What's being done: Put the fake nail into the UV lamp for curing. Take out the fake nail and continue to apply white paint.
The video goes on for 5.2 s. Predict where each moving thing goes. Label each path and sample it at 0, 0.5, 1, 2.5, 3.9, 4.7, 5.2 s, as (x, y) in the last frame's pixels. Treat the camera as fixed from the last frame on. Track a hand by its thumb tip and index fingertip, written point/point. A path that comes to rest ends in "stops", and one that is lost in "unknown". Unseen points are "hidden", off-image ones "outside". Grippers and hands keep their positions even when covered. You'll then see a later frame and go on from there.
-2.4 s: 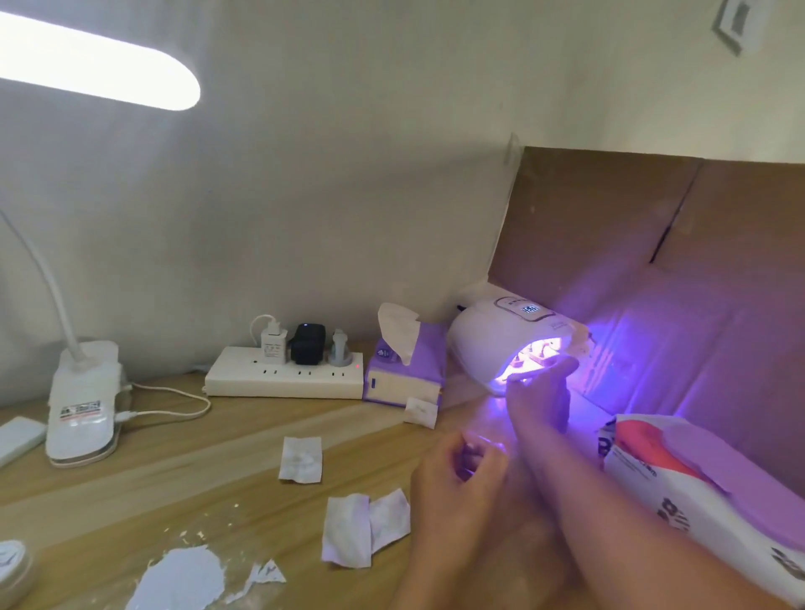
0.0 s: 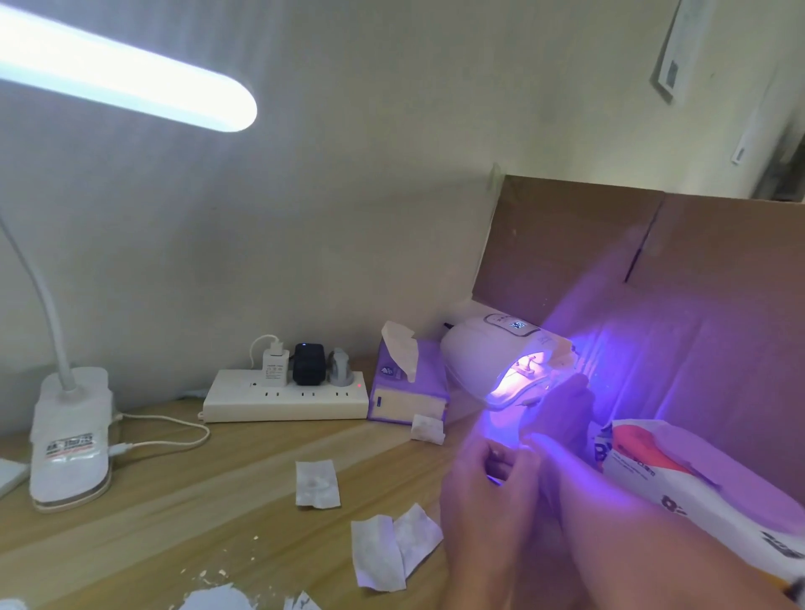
white dotting tool: hidden hidden (463, 538) (383, 541) (308, 555) stops
left hand: (527, 453)/(521, 470) (533, 455)/(530, 481) (375, 404)/(367, 451) unknown

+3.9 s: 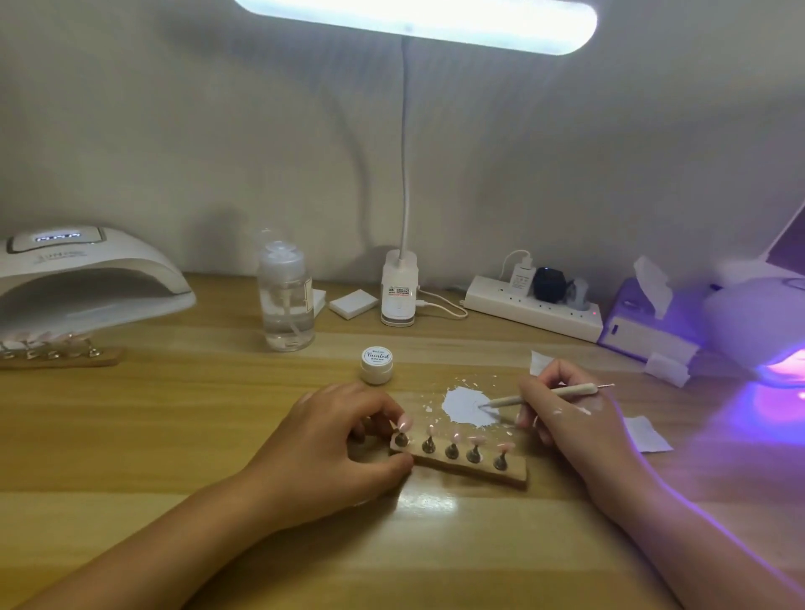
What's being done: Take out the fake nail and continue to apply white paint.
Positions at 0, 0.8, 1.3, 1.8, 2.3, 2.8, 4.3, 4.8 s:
white dotting tool: (547, 395) (547, 399) (546, 398) (543, 398) (557, 432) (539, 435) stops
wooden nail holder strip: (458, 462) (337, 420) (329, 424) stops
pink fake nail on metal stand: (401, 433) (287, 394) (320, 362) (441, 451) stops
pink fake nail on metal stand: (429, 440) (310, 400) (307, 406) stops
left hand: (414, 466)/(409, 436) (287, 417)/(297, 386) (330, 384)/(328, 377) (436, 457)/(443, 457) (441, 460)/(443, 457) (439, 459)/(443, 455) (436, 460)/(446, 463) (436, 459)/(446, 461)
right hand: (517, 385)/(533, 402) (517, 395)/(528, 407) (518, 389)/(530, 406) (510, 381)/(526, 404) (482, 390)/(505, 410) (478, 414)/(500, 436) (472, 429)/(491, 444) (472, 424)/(494, 443)

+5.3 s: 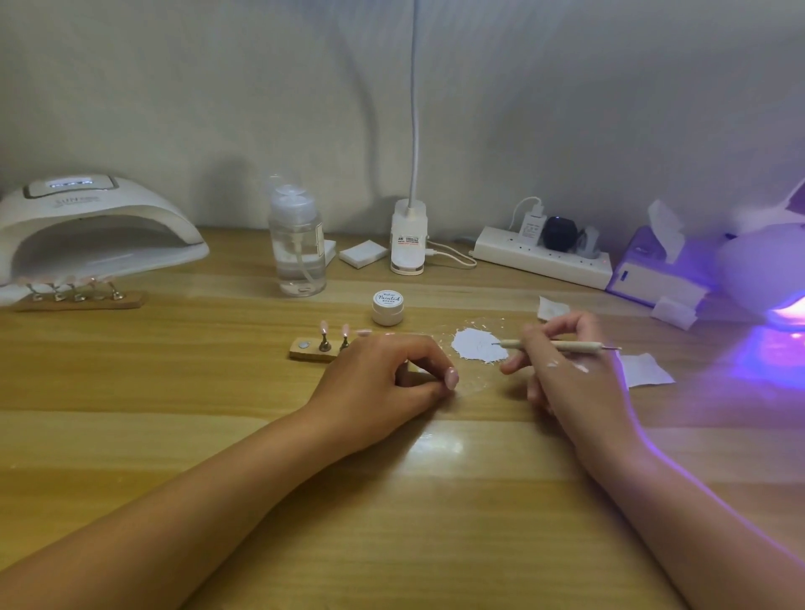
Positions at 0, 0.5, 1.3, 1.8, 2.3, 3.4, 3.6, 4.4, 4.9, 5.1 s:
white dotting tool: (557, 345) (571, 342) (538, 373) (538, 373) (538, 373) (540, 376) (542, 375) (559, 349) (559, 352) (560, 363)
right hand: (524, 326)/(538, 336) (525, 297)/(532, 311) (481, 359)/(500, 373) (484, 361)/(498, 371) (483, 360)/(497, 372) (483, 367)/(499, 377) (483, 366)/(502, 377) (526, 326)/(538, 338) (523, 325)/(538, 340) (496, 315)/(504, 333)

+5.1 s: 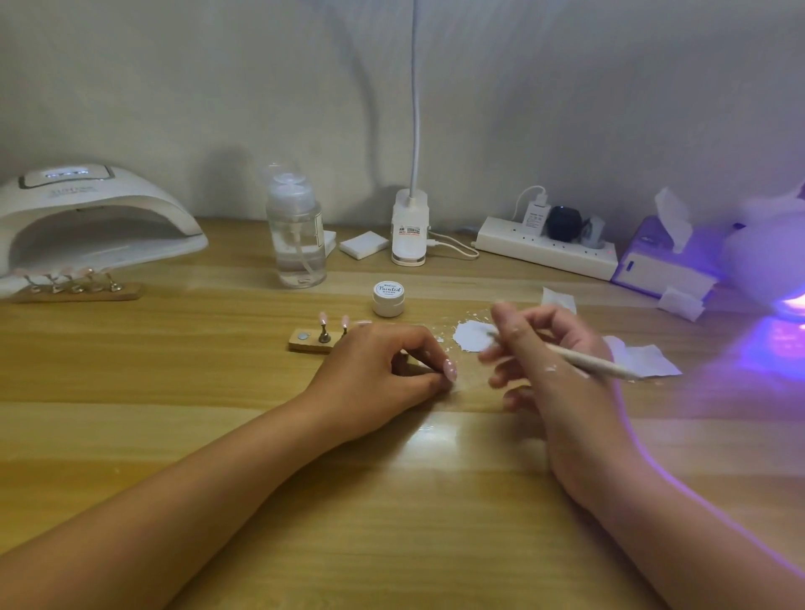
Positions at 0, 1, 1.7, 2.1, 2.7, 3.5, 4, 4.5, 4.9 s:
white dotting tool: (563, 355) (543, 370) (542, 370) (543, 370) (542, 371) (556, 367) (559, 364) (556, 363) (548, 346)
pink fake nail on metal stand: (449, 371) (447, 372) (447, 372) (448, 373) (447, 373) (449, 365) (302, 320) (301, 327) (301, 327)
left hand: (449, 379)/(450, 377) (446, 377)/(451, 375) (449, 377)/(450, 375) (447, 377)/(451, 377) (448, 379)/(450, 379) (449, 369)/(455, 372) (309, 326)/(307, 316) (328, 338)/(317, 312) (326, 334)/(322, 326)
right hand: (499, 305)/(507, 324) (470, 360)/(493, 371) (475, 369)/(500, 380) (474, 368)/(501, 381) (475, 368)/(502, 382) (501, 322)/(516, 333) (506, 317)/(520, 338) (503, 320)/(515, 341) (513, 313)/(519, 319)

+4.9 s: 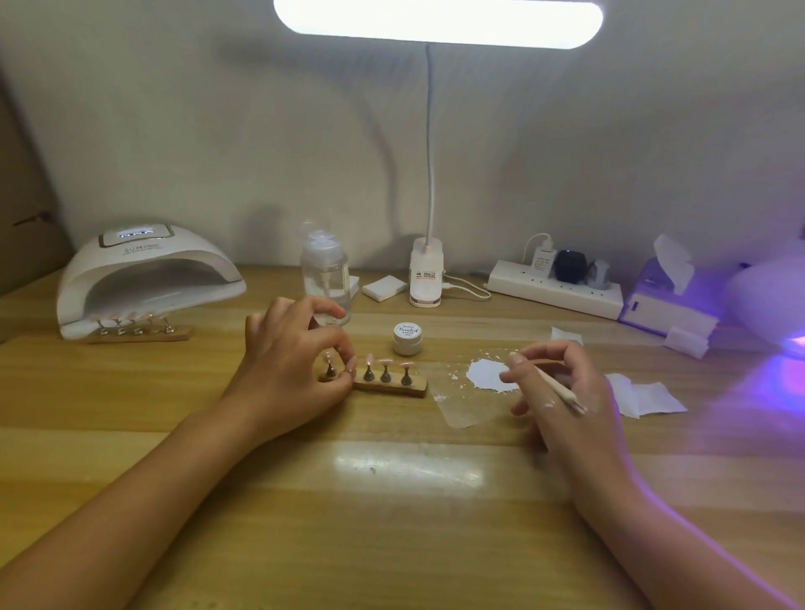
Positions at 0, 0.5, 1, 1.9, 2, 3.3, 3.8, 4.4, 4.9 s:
white dotting tool: (553, 384) (551, 385) (555, 380) (554, 399) (553, 399) (572, 393) (551, 383) (558, 403) (553, 404)
pink fake nail on metal stand: (350, 367) (475, 413) (468, 405) stops
left hand: (353, 371)/(349, 364) (475, 412)/(490, 407) (469, 414)/(488, 389) (464, 414)/(472, 414) stops
right hand: (520, 353)/(526, 358) (519, 370)/(534, 384) (528, 354)/(539, 374) (494, 389)/(521, 401) (492, 390)/(517, 400) (513, 355)/(532, 379) (522, 371)/(532, 379) (498, 389)/(519, 403) (493, 393)/(512, 405)

